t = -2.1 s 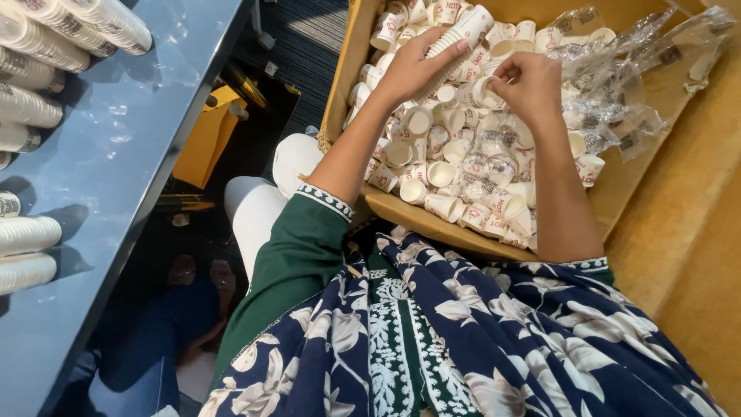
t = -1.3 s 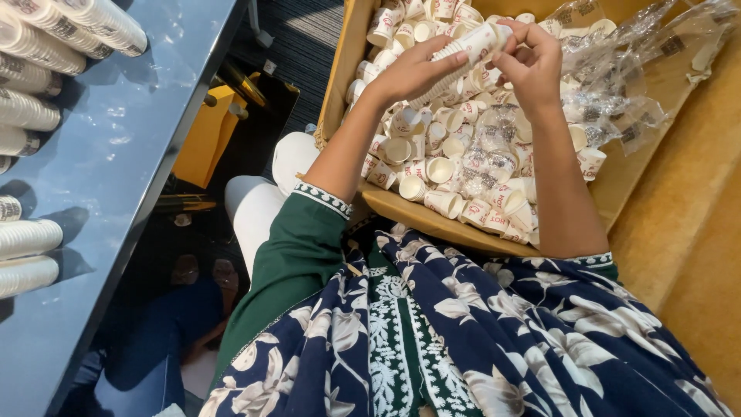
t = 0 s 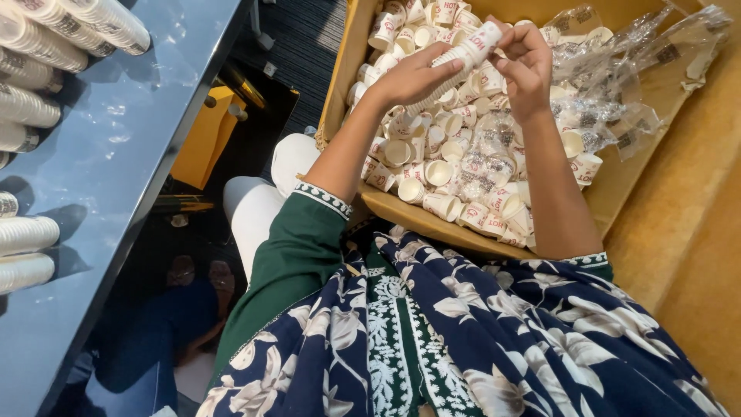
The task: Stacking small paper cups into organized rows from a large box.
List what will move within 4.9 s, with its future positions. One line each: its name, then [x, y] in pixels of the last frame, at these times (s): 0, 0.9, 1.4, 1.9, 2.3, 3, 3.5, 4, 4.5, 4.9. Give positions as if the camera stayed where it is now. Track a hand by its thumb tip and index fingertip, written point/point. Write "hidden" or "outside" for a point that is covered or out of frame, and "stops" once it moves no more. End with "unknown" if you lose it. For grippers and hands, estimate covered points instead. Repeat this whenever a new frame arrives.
stack of nested paper cups: [452, 65] [457, 51] [451, 53] [449, 51] [447, 63] [455, 70] [459, 49] [453, 45] [447, 64] [443, 59]
clear printed plastic sleeve: [487, 160] [494, 79] [547, 33] [546, 31] [546, 35] [540, 32] [503, 17] [503, 16] [496, 14] [472, 14]
left hand: [461, 64]/[460, 53] [467, 38]/[472, 23] [451, 29]/[464, 42] [452, 31]/[463, 41] [455, 46]/[457, 61] [464, 62]/[483, 40] [461, 50]/[462, 24] [457, 46]/[446, 27] [455, 46]/[446, 36] [442, 34]/[450, 27]
right hand: [504, 62]/[506, 40] [533, 53]/[537, 48] [600, 22]/[602, 26] [601, 18]/[603, 21] [604, 15]/[607, 17] [579, 19]/[604, 3] [480, 44]/[507, 37] [462, 64]/[468, 62] [481, 61]/[479, 56] [419, 110]/[462, 37]

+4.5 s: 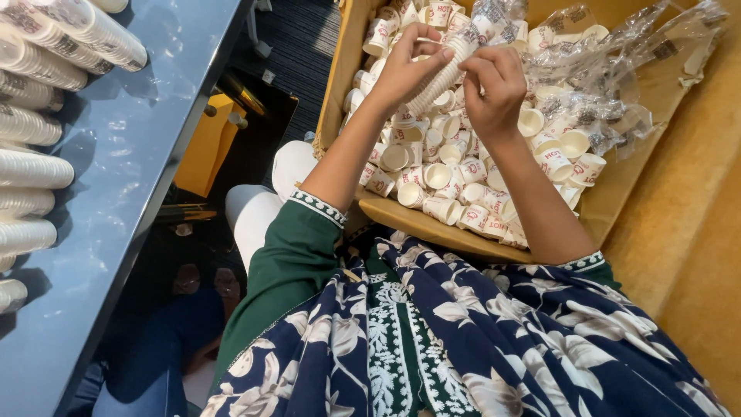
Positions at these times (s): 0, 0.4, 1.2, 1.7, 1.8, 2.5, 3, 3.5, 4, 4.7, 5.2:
stack of nested paper cups: [442, 70] [438, 65] [449, 53] [459, 50] [462, 55] [465, 65] [467, 67] hidden hidden [456, 63] [475, 63]
clear printed plastic sleeve: [486, 21] [463, 21] [453, 24] [461, 31] [463, 42] [464, 60] [467, 62] hidden hidden [451, 62] [463, 58]
left hand: [449, 52]/[441, 43] [437, 41]/[444, 33] [430, 32]/[418, 13] [443, 42]/[437, 13] [446, 47]/[441, 18] [451, 55]/[448, 30] [462, 64]/[456, 39] [450, 92]/[453, 72] [442, 90]/[445, 76] [435, 57]/[440, 52] [418, 51]/[430, 34]
right hand: [475, 66]/[473, 61] [416, 115]/[456, 44] [449, 96]/[466, 38] [466, 70]/[479, 44] [472, 67]/[483, 50] [478, 67]/[490, 65] [482, 69]/[485, 59] [454, 89]/[453, 71] [460, 93]/[454, 80] [462, 88]/[478, 30] [477, 93]/[488, 55]

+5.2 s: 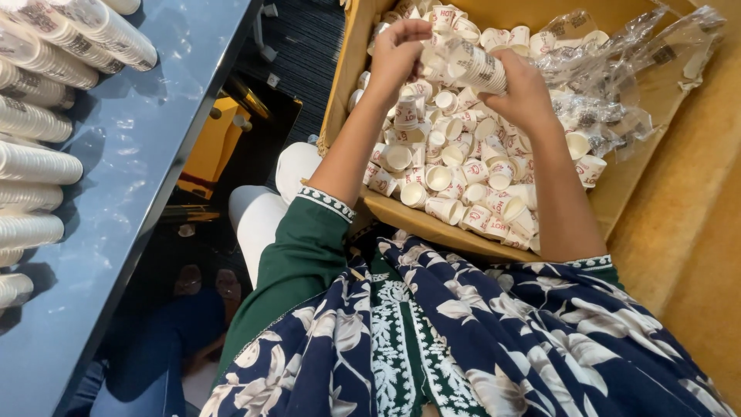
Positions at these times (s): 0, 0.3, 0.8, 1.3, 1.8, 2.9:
stack of nested paper cups: [477, 67] [481, 67] [472, 88] [474, 73] [462, 103] [470, 75]
clear printed plastic sleeve: [465, 63] [476, 63] [471, 86] [468, 64] [461, 96] [469, 75]
left hand: [422, 56]/[433, 39] [449, 81]/[454, 63] [467, 86]/[466, 77] [449, 35]/[446, 29] [467, 103]/[481, 53] [448, 84]/[455, 74]
right hand: [479, 97]/[490, 59] [476, 100]/[489, 60] [463, 118]/[472, 67] [469, 111]/[482, 68] [460, 140]/[449, 104] [471, 96]/[475, 59]

